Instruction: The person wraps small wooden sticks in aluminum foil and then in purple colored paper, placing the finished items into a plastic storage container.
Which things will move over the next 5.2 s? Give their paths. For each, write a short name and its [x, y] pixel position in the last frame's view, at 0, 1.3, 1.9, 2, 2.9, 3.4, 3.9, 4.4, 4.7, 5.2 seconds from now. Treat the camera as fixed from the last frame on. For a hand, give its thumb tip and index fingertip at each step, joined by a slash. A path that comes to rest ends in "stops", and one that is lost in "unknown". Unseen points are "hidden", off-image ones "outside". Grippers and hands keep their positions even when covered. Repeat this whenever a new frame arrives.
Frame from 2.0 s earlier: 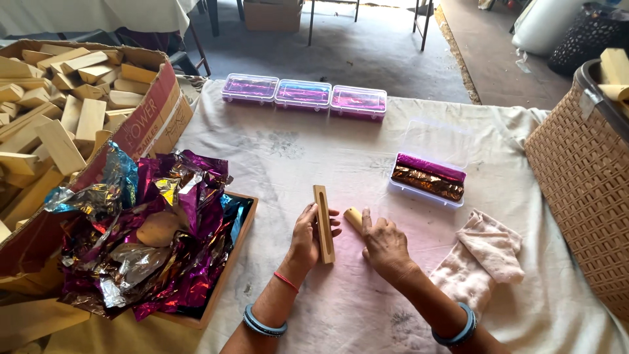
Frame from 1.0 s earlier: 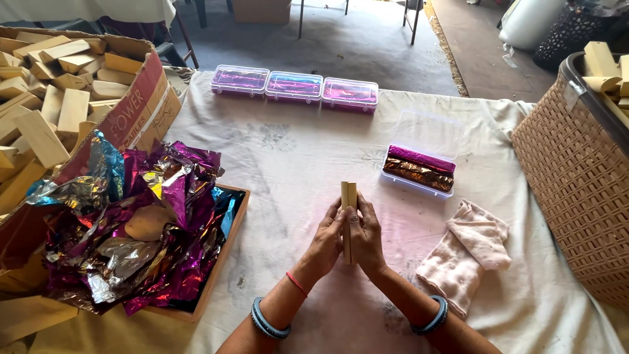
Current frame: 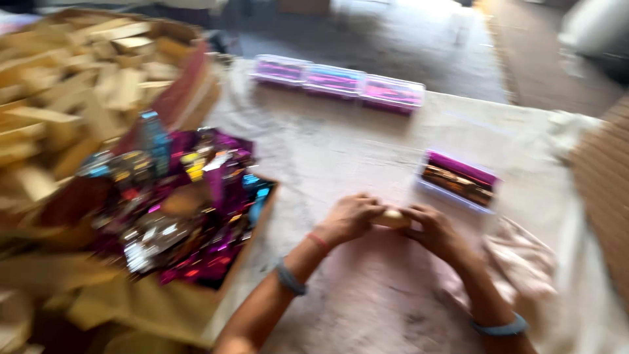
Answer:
slotted wooden block: [391, 222] [429, 212] stops
half-round wooden stick: [392, 214] [429, 221] stops
blue and silver foil sheet: [136, 155] [120, 147] [141, 91] [149, 73] [363, 222] [381, 232] [389, 231] [383, 234] [388, 220] [378, 211]
left hand: [372, 225]/[386, 208] [386, 211]/[391, 191] [384, 209]/[387, 191] [371, 228]/[371, 210] [348, 219]/[341, 188] [359, 232]/[359, 196] [337, 213]/[327, 191] [377, 191]/[377, 191] [367, 168]/[360, 176] [365, 169]/[361, 172]
right hand: [401, 231]/[397, 208] [176, 135]/[164, 110] [207, 86]/[203, 82] [222, 84]/[221, 77] [377, 253]/[379, 239] [408, 222]/[403, 220] [438, 208]/[430, 214] [392, 225]/[401, 241] [418, 214]/[413, 220] [462, 206]/[468, 198]

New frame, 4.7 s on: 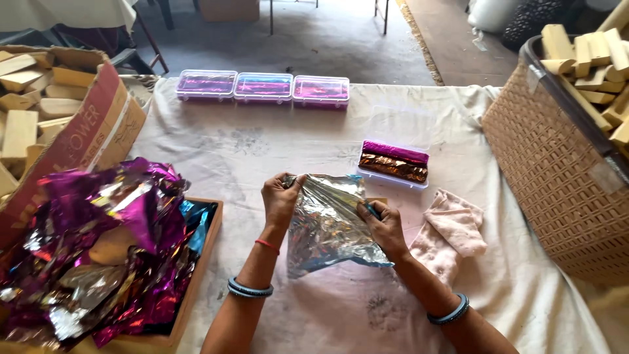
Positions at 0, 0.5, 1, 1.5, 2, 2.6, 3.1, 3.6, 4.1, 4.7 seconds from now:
slotted wooden block: [368, 205] [368, 205] [368, 205] [373, 196] [378, 189] [414, 181] stops
half-round wooden stick: [370, 214] [370, 214] [370, 214] [375, 203] [378, 194] [411, 189] stops
blue and silver foil sheet: [332, 222] [321, 219] [321, 219] [322, 216] [319, 210] [325, 217] [326, 219] [323, 210] [325, 222] [330, 222]
open clear plastic box with wrapped rolls: [394, 163] [393, 163] [404, 147] [414, 143] stops
left hand: [304, 175]/[300, 184] [304, 175]/[301, 179] [303, 174]/[301, 178] [302, 171]/[303, 173] [297, 167]/[297, 170] [292, 162]/[278, 147] [274, 178]/[260, 156] [345, 233]/[330, 191] [350, 263]/[345, 223] [346, 198]/[332, 173]
right hand: [361, 208]/[358, 215] [399, 191]/[402, 182] [414, 171]/[418, 168] [350, 210]/[350, 191] [399, 203]/[388, 186] [310, 224]/[312, 186] [318, 223]/[324, 190] [338, 184]/[343, 162] [297, 198]/[284, 188] [299, 200]/[288, 176]

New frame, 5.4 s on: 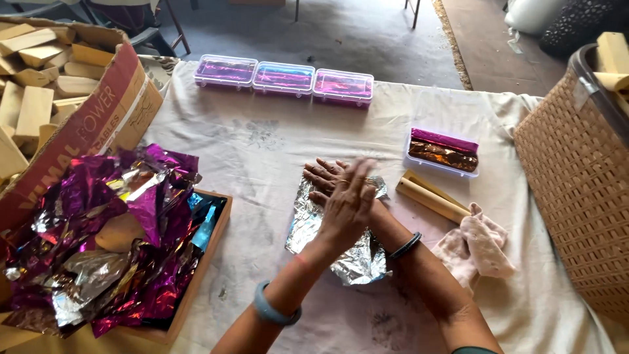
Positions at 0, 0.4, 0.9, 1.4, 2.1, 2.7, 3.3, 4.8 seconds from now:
slotted wooden block: [436, 192] [436, 192] [422, 187] [417, 185] [422, 182] [416, 186] [430, 188] [344, 190]
half-round wooden stick: [432, 201] [432, 201] [419, 197] [413, 195] [419, 186] [414, 191] [424, 185] [343, 185]
blue and silver foil sheet: [340, 228] [345, 228] [343, 227] [341, 227] [339, 223] [339, 223] [336, 216] [343, 220]
left hand: [369, 193]/[376, 170] [368, 229]/[344, 185] [368, 230]/[352, 195] [368, 229]/[351, 194] [368, 227]/[351, 194] [367, 227]/[350, 193] [365, 226]/[350, 192] [323, 190]/[330, 169]
right hand: [316, 200]/[303, 175] [328, 196]/[322, 169] [430, 208]/[437, 198] [435, 206]/[435, 191] [435, 198]/[437, 181] [426, 205]/[430, 191] [416, 197]/[421, 181] [359, 202]/[350, 177]

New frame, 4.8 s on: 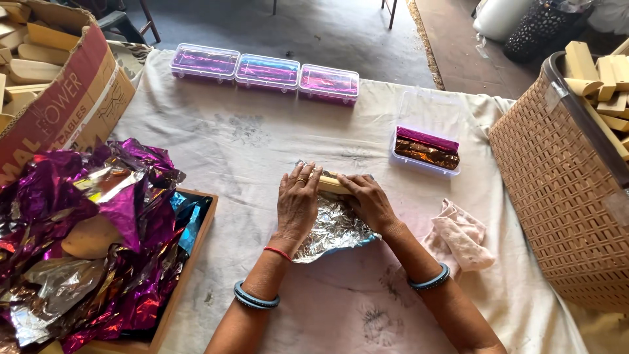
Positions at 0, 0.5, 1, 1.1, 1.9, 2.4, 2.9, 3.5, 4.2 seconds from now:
half-round wooden stick: [331, 183] [330, 185] [332, 187] [333, 188] [342, 191] [342, 192] [342, 191] [347, 196] [345, 198]
left hand: [310, 187]/[317, 166] [313, 189]/[319, 173] [317, 194]/[319, 178] [317, 195]/[320, 178] [329, 196]/[335, 178] [329, 197]/[334, 180] stops
right hand: [346, 200]/[337, 174] [345, 201]/[338, 180] [347, 202]/[343, 180] [350, 197]/[343, 180] [347, 203]/[343, 184] [350, 206]/[347, 183] [350, 207]/[347, 184] [363, 181]/[366, 165] [359, 193]/[358, 191]

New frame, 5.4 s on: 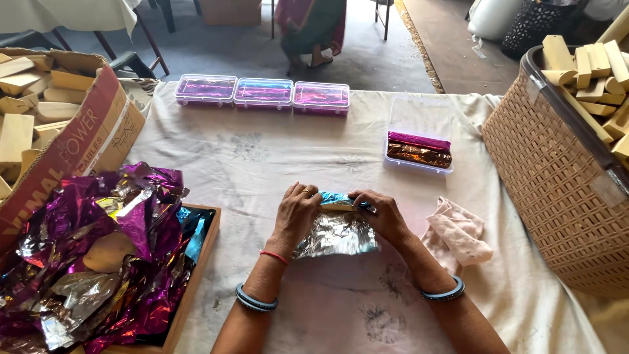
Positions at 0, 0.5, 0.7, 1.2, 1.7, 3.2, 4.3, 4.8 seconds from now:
left hand: [321, 206]/[319, 200] [316, 205]/[320, 202] [316, 205]/[320, 203] [312, 209]/[307, 208] [318, 202]/[319, 185] [315, 206]/[316, 188] [307, 207]/[309, 186] [308, 207]/[307, 193]
right hand: [354, 211]/[354, 205] [354, 210]/[362, 210] [355, 204]/[362, 195] [356, 209]/[356, 195] stops

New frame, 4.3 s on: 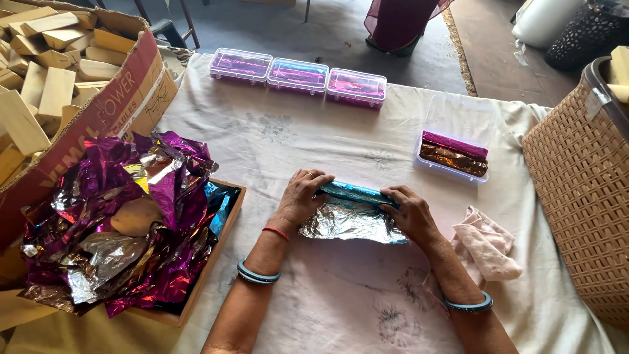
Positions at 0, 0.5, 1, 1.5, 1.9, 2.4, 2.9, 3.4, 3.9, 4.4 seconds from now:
left hand: [327, 198]/[332, 177] [329, 197]/[330, 183] [299, 180]/[310, 179] [313, 185]/[306, 186] [324, 185]/[322, 168] [336, 203]/[339, 190] [335, 202]/[339, 191] [338, 198]/[332, 190] [335, 209]/[335, 193] [335, 206]/[336, 187]
right hand: [381, 206]/[382, 189] [378, 209]/[380, 193] [381, 207]/[383, 193] [380, 208]/[382, 194] [378, 208]/[381, 194] [379, 215]/[382, 186] [390, 211]/[387, 191] [382, 213]/[381, 197] [382, 216]/[382, 203] [376, 214]/[376, 196]

